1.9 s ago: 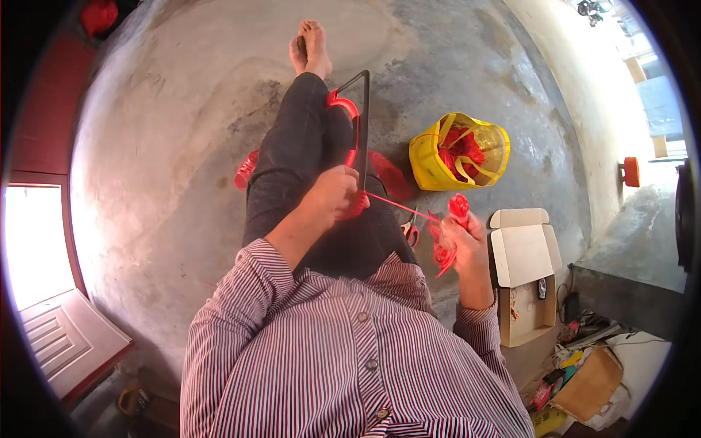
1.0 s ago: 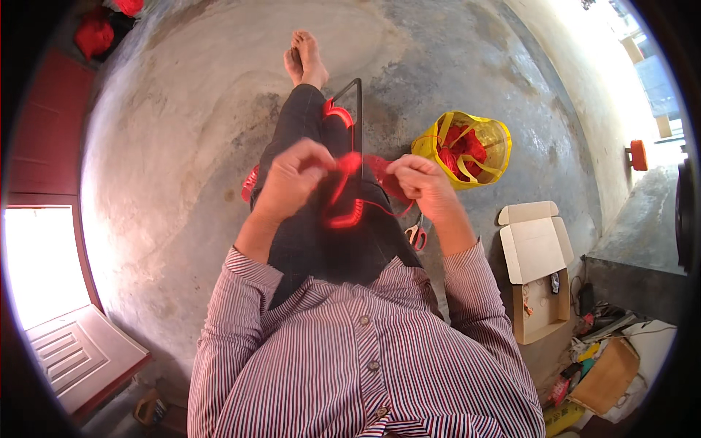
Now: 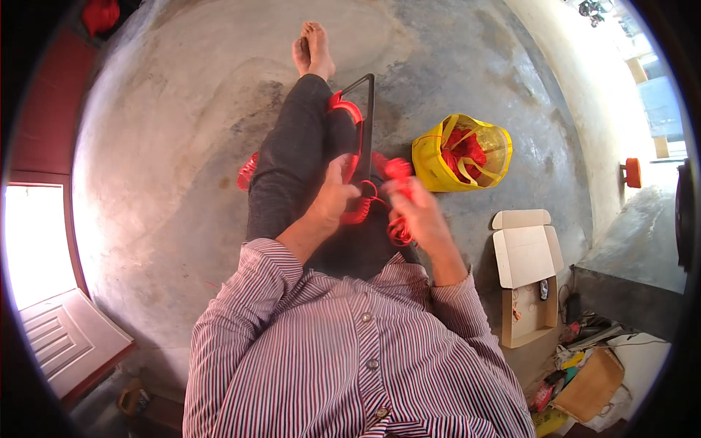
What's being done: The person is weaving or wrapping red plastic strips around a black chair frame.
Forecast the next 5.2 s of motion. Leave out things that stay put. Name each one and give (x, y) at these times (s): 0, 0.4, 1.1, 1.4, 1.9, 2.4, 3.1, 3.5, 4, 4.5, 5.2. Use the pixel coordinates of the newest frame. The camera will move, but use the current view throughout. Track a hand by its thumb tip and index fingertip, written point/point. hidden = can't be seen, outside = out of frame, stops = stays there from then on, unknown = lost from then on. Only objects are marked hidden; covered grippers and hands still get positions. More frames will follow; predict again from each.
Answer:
bundle of red plastic strips: (400, 200) (406, 213) (367, 188) (463, 188) (532, 215) (333, 168) (497, 202) (429, 204) (445, 246) (427, 215) (510, 217)
left hand: (357, 191)/(352, 157) (356, 193)/(349, 151) (340, 159)/(344, 169) (353, 162)/(355, 175) (360, 187)/(358, 185) (329, 152)/(328, 139) (352, 182)/(348, 155) (359, 207)/(356, 168) (357, 198)/(357, 165) (345, 174)/(345, 172) (357, 171)/(360, 183)
right hand: (393, 195)/(392, 190) (395, 222)/(393, 206) (368, 194)/(368, 171) (486, 172)/(466, 181) (554, 203)/(541, 205) (417, 180)/(395, 185) (530, 198)/(526, 185) (423, 185)/(419, 174) (427, 249)/(433, 237) (423, 211)/(420, 198) (539, 205)/(520, 187)

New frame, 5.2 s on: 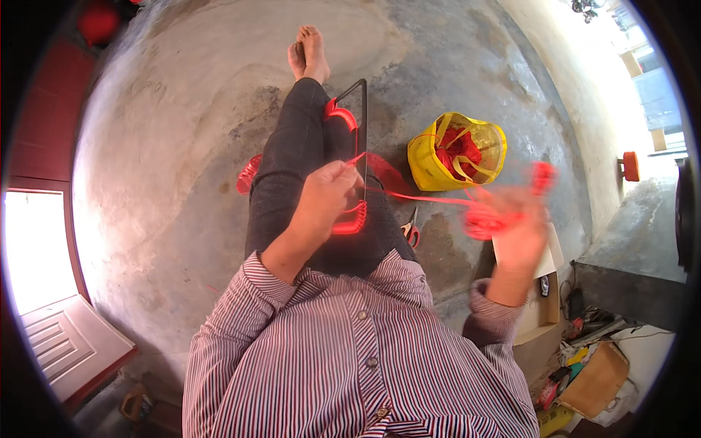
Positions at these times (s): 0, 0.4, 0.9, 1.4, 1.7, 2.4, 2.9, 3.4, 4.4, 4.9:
bundle of red plastic strips: (507, 212) (454, 201) (463, 233) (403, 206) (346, 173) (544, 224) (422, 209) (426, 209) (568, 253) (449, 203)
left hand: (356, 169)/(360, 182) (360, 181)/(358, 185) (358, 187)/(366, 188) (404, 205)/(412, 191) (332, 160)/(334, 156) (357, 194)/(355, 167) (359, 193)/(356, 168) (359, 169)/(358, 168) (361, 181)/(366, 186) (389, 209)/(387, 193)
right hand: (536, 200)/(517, 183) (463, 178)/(450, 165) (461, 223)/(461, 229) (420, 207)/(389, 213) (394, 184)/(389, 177) (564, 215)/(565, 203) (409, 205)/(413, 197) (428, 209)/(421, 183) (587, 239)/(579, 242) (445, 202)/(440, 197)

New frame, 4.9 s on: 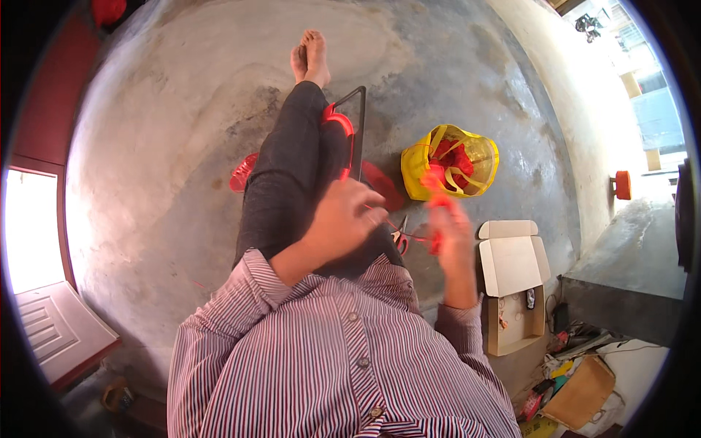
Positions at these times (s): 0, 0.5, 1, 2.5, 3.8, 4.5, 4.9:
bundle of red plastic strips: (438, 210) (298, 172) (477, 218) (359, 195) (320, 189) (527, 237) (383, 194)
left hand: (379, 213)/(377, 198) (320, 193)/(331, 183) (347, 196)/(348, 175) (354, 174)/(358, 183) (316, 181)/(327, 177) (346, 197)/(352, 173) (346, 207)/(349, 178)
right hand: (434, 210)/(429, 204) (361, 203)/(364, 191) (507, 223)/(508, 207) (368, 202)/(371, 182) (391, 176)/(383, 178) (544, 221)/(545, 217) (374, 201)/(375, 193)

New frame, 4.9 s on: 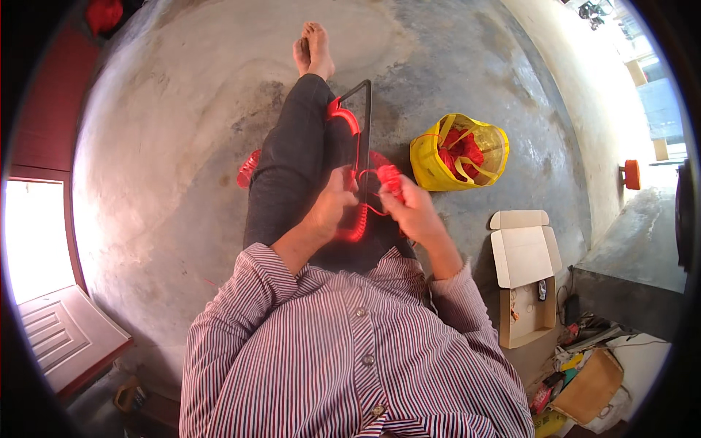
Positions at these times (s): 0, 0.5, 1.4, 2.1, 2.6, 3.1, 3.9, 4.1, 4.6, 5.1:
bundle of red plastic strips: (391, 186) (459, 239) (453, 189) (425, 197) (451, 219) (353, 189) (335, 178) (375, 180) (463, 200) (402, 228)
black chair frame with red wrapping: (360, 161) (360, 161) (359, 157) (358, 160) (358, 160) (362, 157) (337, 151) (344, 159) (347, 159) (357, 161)
left hand: (353, 200)/(355, 171) (355, 192)/(352, 160) (359, 162)/(362, 179) (350, 178)/(364, 189) (354, 192)/(369, 191) (358, 194)/(372, 178) (324, 182)/(323, 181) (323, 175)/(331, 163) (348, 192)/(346, 160) (352, 189)/(355, 166)
right hand: (382, 194)/(383, 185) (456, 246)/(458, 222) (465, 185)/(461, 174) (411, 193)/(411, 200) (444, 210)/(441, 215) (380, 212)/(362, 217) (333, 196)/(340, 183) (375, 185)/(379, 179) (460, 177)/(460, 169) (390, 234)/(390, 226)

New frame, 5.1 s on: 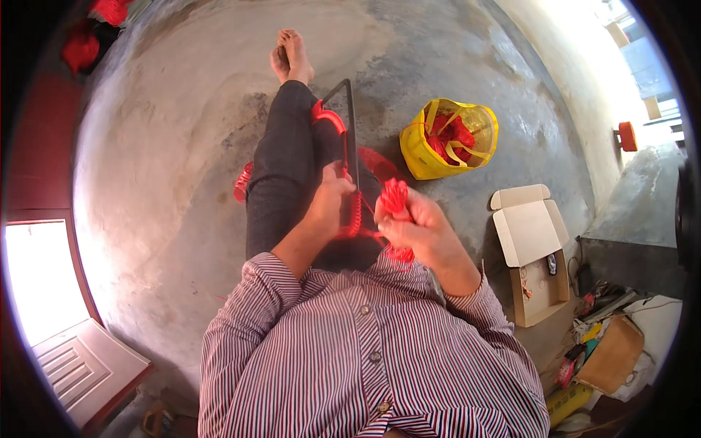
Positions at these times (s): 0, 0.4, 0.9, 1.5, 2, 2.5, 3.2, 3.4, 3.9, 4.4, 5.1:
bundle of red plastic strips: (395, 219) (436, 207) (356, 184) (594, 261) (407, 221) (294, 176) (525, 214) (454, 190) (402, 224) (380, 187) (390, 163)
left hand: (347, 187)/(348, 164) (367, 183)/(364, 172) (334, 163)/(332, 170) (352, 177)/(349, 162) (403, 224)/(414, 206) (322, 192)/(332, 174) (347, 189)/(347, 164) (351, 191)/(351, 164) (349, 188)/(350, 165) (334, 174)/(332, 177) (340, 160)/(339, 167)
right hand: (384, 227)/(384, 219) (436, 218)/(428, 206) (361, 192)/(363, 168) (620, 256)/(605, 267) (418, 214)/(395, 226) (359, 196)/(355, 187) (542, 200)/(539, 193) (456, 168)/(454, 153) (392, 222)/(391, 204) (391, 191)/(385, 180) (406, 170)/(400, 153)

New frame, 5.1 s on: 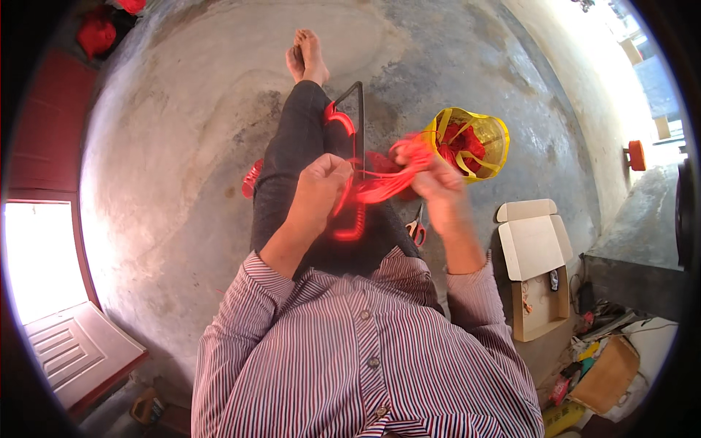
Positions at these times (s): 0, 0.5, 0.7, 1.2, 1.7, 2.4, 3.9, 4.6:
bundle of red plastic strips: (399, 170) (541, 230) (488, 210) (326, 162) (332, 173) (449, 193) (459, 171) (385, 194)
left hand: (350, 163)/(348, 170) (359, 185)/(355, 166) (360, 191)/(352, 167) (323, 158)/(328, 136) (350, 188)/(348, 175) (357, 189)/(360, 168) (352, 168)/(351, 167) (381, 208)/(386, 191)
right hand: (414, 178)/(410, 160) (553, 218)/(553, 193) (499, 200)/(495, 193) (417, 178)/(398, 174) (370, 194)/(369, 188) (503, 180)/(494, 188) (474, 147)/(460, 140) (407, 189)/(389, 215)

